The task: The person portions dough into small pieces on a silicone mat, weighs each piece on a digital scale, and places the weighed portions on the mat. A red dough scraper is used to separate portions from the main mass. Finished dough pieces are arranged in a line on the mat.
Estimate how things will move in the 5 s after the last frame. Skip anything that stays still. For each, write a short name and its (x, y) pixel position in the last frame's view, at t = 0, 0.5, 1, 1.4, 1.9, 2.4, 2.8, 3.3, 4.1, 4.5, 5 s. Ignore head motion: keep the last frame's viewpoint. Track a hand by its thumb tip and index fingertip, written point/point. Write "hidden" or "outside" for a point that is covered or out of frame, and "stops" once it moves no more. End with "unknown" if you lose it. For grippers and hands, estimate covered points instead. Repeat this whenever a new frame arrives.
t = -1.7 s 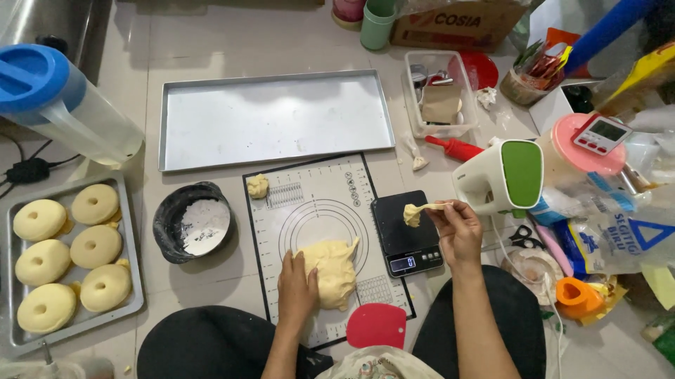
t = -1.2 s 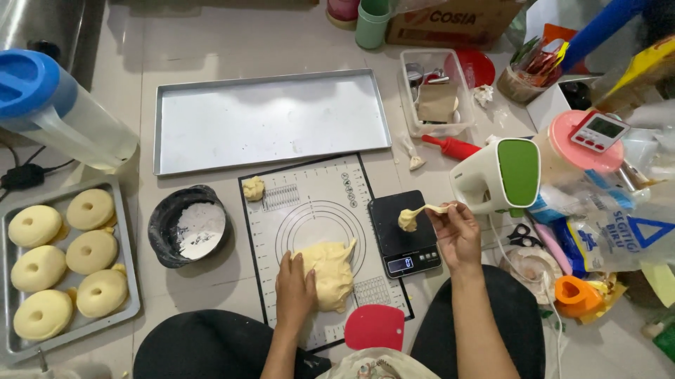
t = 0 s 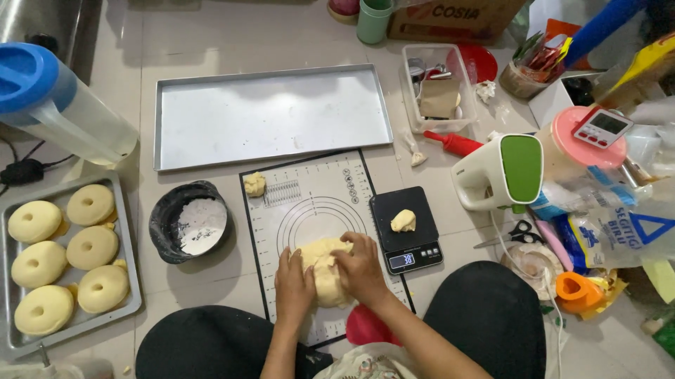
small yellow dough piece: (403, 221) (400, 222) (402, 220) (409, 218) (406, 219) (404, 220) (404, 220) (404, 220) (402, 220) (388, 220) (283, 184)
right hand: (338, 259)/(334, 255) (406, 226)/(404, 217) (408, 216)/(407, 213) (430, 204)/(429, 202) (411, 227)/(416, 216) (434, 213)/(431, 208) (432, 214)/(429, 209) (427, 217)/(425, 214) (414, 217)/(419, 210) (392, 220)/(391, 216) (293, 183)/(289, 180)

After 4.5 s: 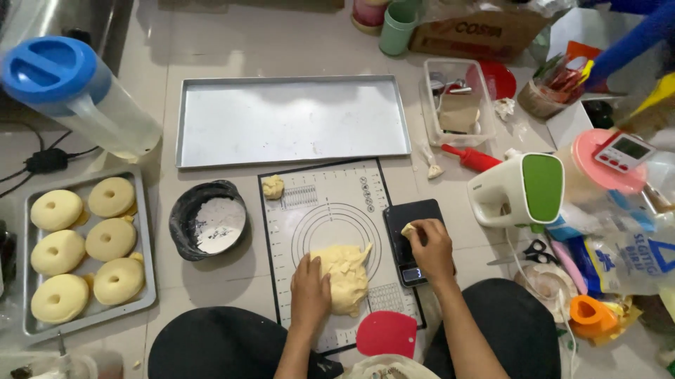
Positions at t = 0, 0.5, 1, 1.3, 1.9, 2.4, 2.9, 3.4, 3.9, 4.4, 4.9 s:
small yellow dough piece: (408, 230) (305, 189) (295, 177) (297, 177) (302, 183) (302, 183) (293, 178) stops
red dough scraper: (386, 334) (386, 334) (386, 334) (386, 334) (386, 334) (386, 334) (386, 334) (386, 334) (382, 329) (371, 334) (348, 248)
left hand: (327, 276)/(319, 258) (326, 270)/(317, 253) (329, 270)/(322, 254) (328, 270)/(322, 253) (322, 275)/(315, 259) (303, 254)/(293, 234) (294, 246)/(289, 229) (294, 245)/(289, 230) (297, 258)/(296, 247) (314, 289)/(312, 270) (317, 280)/(316, 262)
right hand: (412, 231)/(411, 226) (315, 188)/(311, 184) (310, 185)/(308, 163) (312, 201)/(297, 183) (380, 320)/(380, 316) (349, 237)/(349, 229) (295, 183)/(300, 170) (306, 184)/(305, 169) (379, 332)/(378, 312) (370, 341)/(368, 334) (348, 254)/(352, 257)

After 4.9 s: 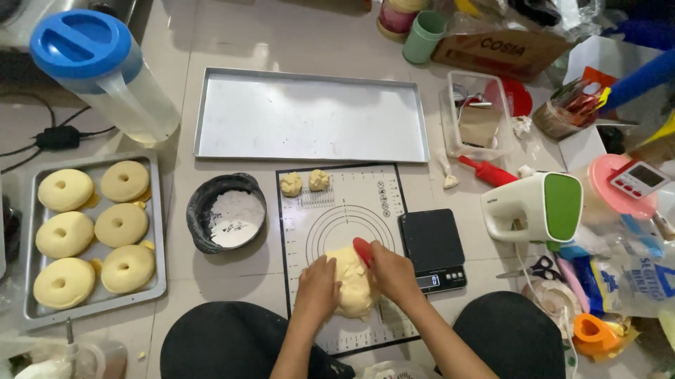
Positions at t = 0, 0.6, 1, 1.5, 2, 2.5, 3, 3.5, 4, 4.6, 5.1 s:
small yellow dough piece: hidden hidden hidden (378, 256) (374, 246) (370, 237) (381, 240) (392, 248) (436, 234) (436, 240) (436, 240)
red dough scraper: (364, 252) (349, 246) (359, 241) (432, 246) (371, 251) (383, 224) (407, 349) stops
left hand: (339, 283)/(337, 265) (351, 282)/(347, 246) (349, 283)/(347, 252) stops
right hand: (371, 259)/(375, 263) (347, 249)/(352, 245) (367, 249)/(370, 251) (435, 248)/(442, 245) (367, 268)/(368, 245) (385, 216)/(389, 213) (403, 267)/(389, 249) (395, 246)/(393, 242) (432, 241)/(428, 233) (405, 338)/(394, 318) (416, 268)/(417, 258)

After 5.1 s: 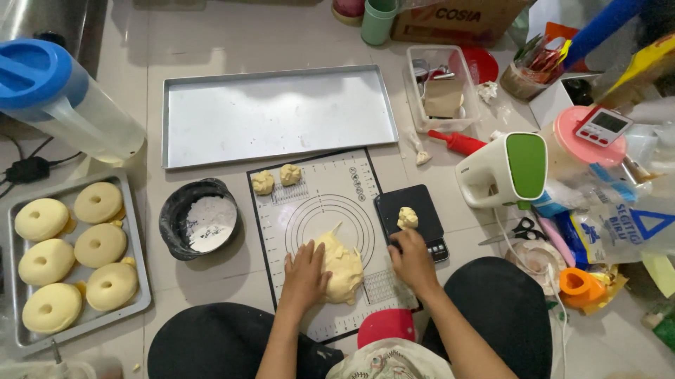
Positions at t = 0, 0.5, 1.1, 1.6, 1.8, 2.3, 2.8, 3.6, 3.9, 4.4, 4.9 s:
small yellow dough piece: (407, 218) (404, 219) (353, 258) (341, 266) (333, 264) (298, 247) (343, 264) (404, 216) stops
large yellow dough mass: (337, 268) (339, 269) (322, 268) (322, 268) (322, 268) (321, 271) (328, 270) stops
left hand: (329, 274)/(322, 244) (338, 268)/(329, 241) (364, 275)/(347, 231) (349, 267)/(348, 257) (339, 265)/(340, 258) (290, 243)/(294, 235) (334, 261)/(344, 246) (313, 248)/(307, 235) (313, 249)/(309, 239) stops
right hand: (391, 248)/(391, 238) (412, 222)/(410, 214) (371, 251)/(367, 223) (358, 257)/(360, 255) (376, 245)/(375, 242) (323, 289)/(328, 258) (341, 270)/(337, 251) (413, 215)/(414, 196) (423, 216)/(432, 201) (426, 214)/(431, 202) (432, 222)/(433, 214)

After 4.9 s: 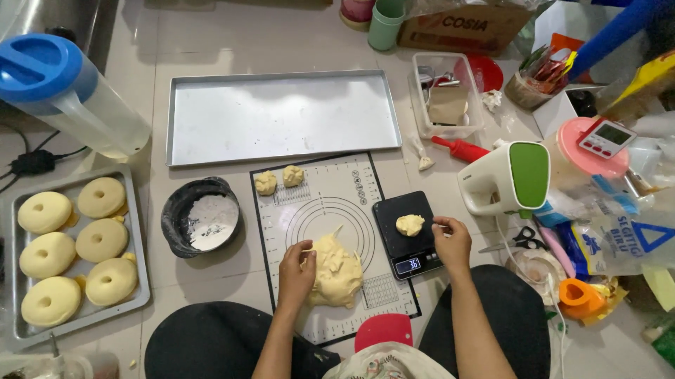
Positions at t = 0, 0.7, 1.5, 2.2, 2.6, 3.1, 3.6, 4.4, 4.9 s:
right hand: (435, 228)/(436, 220) (421, 231)/(409, 228) (365, 268)/(371, 263) (411, 227)/(411, 225) (394, 230)/(392, 214) (366, 268)/(371, 264) (433, 215)/(427, 210) (359, 241)/(378, 207) (404, 228)/(407, 221)

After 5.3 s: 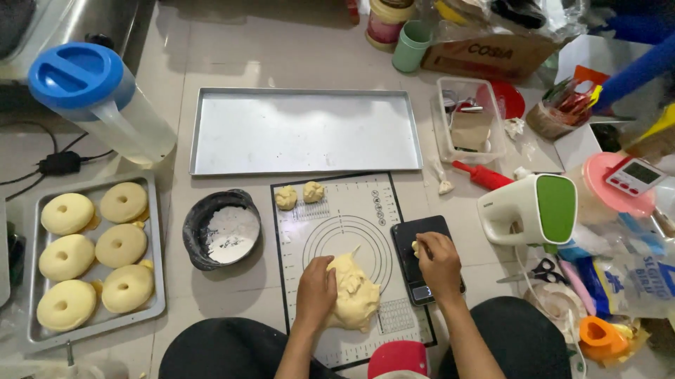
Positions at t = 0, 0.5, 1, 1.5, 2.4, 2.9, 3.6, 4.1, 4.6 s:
small yellow dough piece: (417, 248) (418, 241) (337, 195) (336, 183) (340, 193) (340, 193) (335, 180) (340, 186) (340, 186)
large yellow dough mass: (352, 293) (347, 287) (344, 281) (343, 278) (343, 291) (346, 293) (343, 275) (347, 280) (344, 293)
left hand: (332, 270)/(334, 258) (330, 266)/(332, 254) (332, 262)/(333, 251) (333, 263)/(335, 252) (326, 266)/(327, 254) (326, 271)/(329, 259) (327, 257)/(329, 249) (325, 257)/(327, 249) (319, 263)/(320, 252)
right hand: (421, 244)/(418, 236) (427, 242)/(425, 232) (342, 194)/(341, 186) (336, 194)/(349, 169) (356, 297)/(356, 274) (358, 261)/(359, 243) (335, 186)/(337, 175) (358, 205)/(360, 185) (390, 324)/(384, 317)

